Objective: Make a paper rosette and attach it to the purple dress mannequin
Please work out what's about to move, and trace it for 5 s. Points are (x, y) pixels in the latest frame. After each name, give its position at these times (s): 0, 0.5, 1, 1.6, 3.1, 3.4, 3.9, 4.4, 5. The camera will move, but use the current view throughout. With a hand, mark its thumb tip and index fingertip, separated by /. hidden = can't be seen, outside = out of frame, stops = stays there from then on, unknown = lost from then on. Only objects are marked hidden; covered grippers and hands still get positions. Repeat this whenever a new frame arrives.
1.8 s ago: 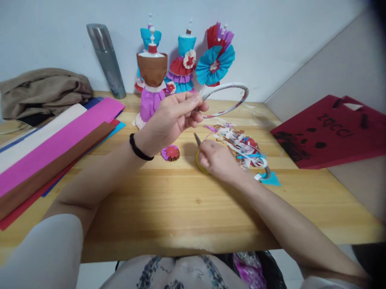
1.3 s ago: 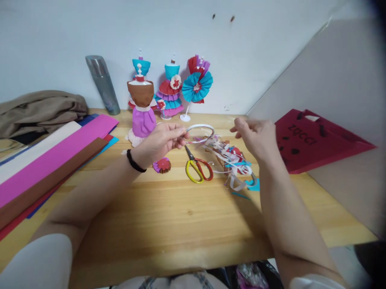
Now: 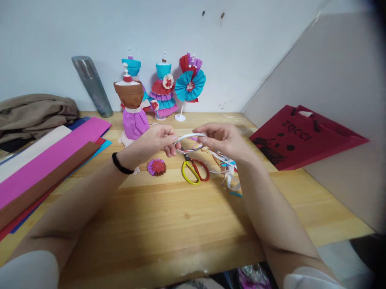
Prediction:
thin white tape roll: (190, 143) (180, 134) (174, 132) (177, 134) (177, 133) (176, 134) (174, 134) (171, 128) (180, 148)
scissors with yellow and red handles: (194, 168) (190, 167) (201, 154) (221, 129) (198, 148) (194, 148) (194, 149) (190, 163) (188, 173)
left hand: (181, 138)/(177, 145) (175, 129)/(171, 135) (172, 126)/(170, 134) (175, 129)/(171, 137) (170, 132)/(172, 138) (169, 132)/(170, 138) (168, 131)/(170, 137) (167, 129)/(168, 134) (174, 151)/(173, 156)
right hand: (197, 138)/(195, 134) (190, 172)/(191, 167) unknown

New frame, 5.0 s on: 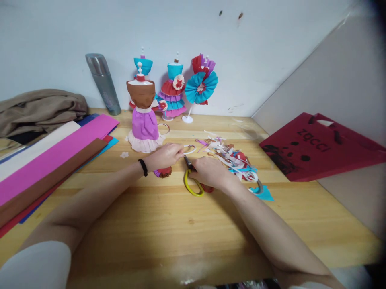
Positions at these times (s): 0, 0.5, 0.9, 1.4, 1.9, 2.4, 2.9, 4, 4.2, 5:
small snippet of white tape: hidden (187, 143) (192, 146) (200, 141) (196, 140) (195, 142) (195, 142) (199, 141) (198, 143) (193, 145)
left hand: (181, 153)/(179, 158) (190, 146)/(188, 153) (192, 148)/(189, 155) (194, 133)/(198, 147) (190, 144)/(197, 142) (193, 144)/(195, 149) (193, 144)/(198, 140) (193, 147)/(206, 142) (195, 146)/(205, 141) (192, 143)/(194, 149)
right hand: (193, 172)/(195, 171) (197, 147)/(193, 141) (196, 147)/(195, 151) (202, 142)/(202, 147) (199, 143)/(199, 147) (197, 145)/(196, 149) (195, 143)/(195, 147) (198, 143)/(200, 142) (198, 143)/(200, 144) (191, 148)/(192, 148)

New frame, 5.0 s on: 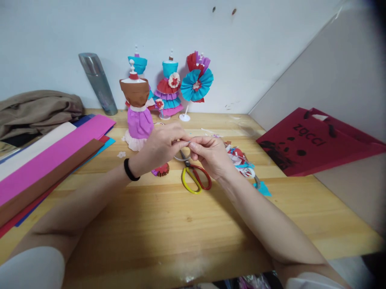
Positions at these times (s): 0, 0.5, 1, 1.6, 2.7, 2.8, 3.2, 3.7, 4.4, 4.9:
left hand: (188, 141)/(190, 146) (185, 142)/(185, 147) (179, 149)/(190, 144) (185, 144)/(183, 144) (187, 152)/(187, 149) (187, 152)/(187, 150) (187, 152)/(186, 150) (187, 152)/(186, 150) (187, 153)/(187, 151) (187, 145)/(189, 143)
right hand: (186, 145)/(187, 145) (186, 145)/(188, 147) (188, 145)/(190, 148) (193, 142)/(194, 144) (190, 145)/(191, 148) stops

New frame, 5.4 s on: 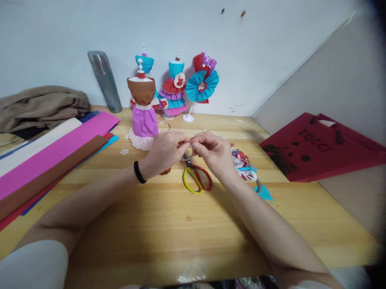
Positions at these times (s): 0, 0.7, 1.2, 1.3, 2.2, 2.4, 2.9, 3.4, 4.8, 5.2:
small red paper flower: (164, 167) (164, 167) (164, 167) (164, 167) (164, 167) (164, 167) (164, 167) (154, 162) (149, 190) (149, 190)
left hand: (188, 143)/(189, 150) (188, 145)/(185, 151) (188, 147)/(185, 153) (188, 148)/(185, 154) (174, 146)/(179, 148) (163, 155)/(166, 159) (160, 162)/(161, 164) (149, 162)/(149, 162) (161, 164)/(162, 166) (160, 164)/(161, 168)
right hand: (191, 143)/(190, 147) (194, 145)/(190, 142) (194, 144)/(189, 145) (194, 144)/(189, 147) (190, 145)/(193, 148) (178, 157)/(179, 153) (178, 162)/(173, 162) (173, 165)/(167, 168) (170, 167)/(162, 170) (170, 167)/(162, 167)

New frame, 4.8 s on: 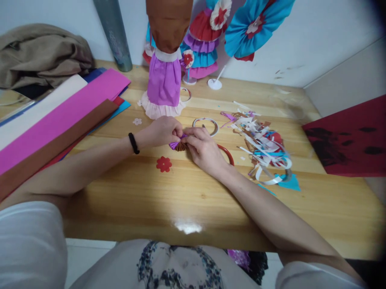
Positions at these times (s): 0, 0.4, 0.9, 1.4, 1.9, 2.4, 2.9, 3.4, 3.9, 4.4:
purple and brown pleated paper rosette: (179, 143) (178, 143) (178, 142) (178, 142) (178, 141) (178, 141) (178, 141) (184, 138) (183, 134) (185, 140)
left hand: (178, 138)/(178, 140) (175, 138)/(177, 142) (176, 138)/(177, 142) (177, 138)/(177, 142) (178, 132)/(176, 136) (174, 136)/(175, 127) (176, 143)/(178, 130) (184, 137)/(184, 124) (191, 137)/(189, 139) (192, 143)/(192, 146)
right hand: (188, 142)/(178, 144) (188, 143)/(178, 141) (187, 143)/(177, 145) (188, 143)/(177, 145) (189, 143)/(178, 146) (189, 143)/(178, 145) (190, 141)/(180, 131) (186, 140)/(186, 129) (190, 135)/(192, 126) (191, 136)/(193, 129)

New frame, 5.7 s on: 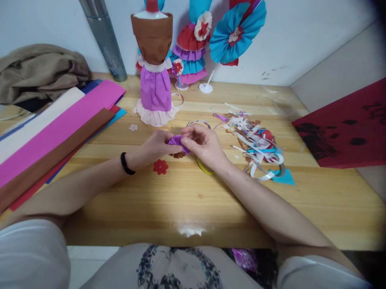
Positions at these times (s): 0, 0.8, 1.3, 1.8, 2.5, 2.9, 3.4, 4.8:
purple and brown pleated paper rosette: (177, 145) (180, 142) (178, 141) (173, 130) (169, 134) (172, 135) (174, 138) (177, 142)
small red paper flower: (160, 166) (160, 166) (160, 166) (160, 166) (176, 165) (175, 145) (175, 141) (176, 145)
left hand: (186, 149)/(183, 154) (186, 139)/(184, 147) (182, 141)/(178, 147) (175, 128)/(172, 138) (172, 130)/(175, 138) (175, 133)/(178, 139) (178, 133)/(180, 140) (179, 146)/(178, 150)
right hand: (179, 140)/(182, 138) (181, 136)/(186, 139) (184, 135)/(187, 135) (166, 163)/(167, 165) (172, 167)/(176, 160) (177, 145)/(177, 136) (179, 140)/(177, 133) (174, 145)/(174, 128)

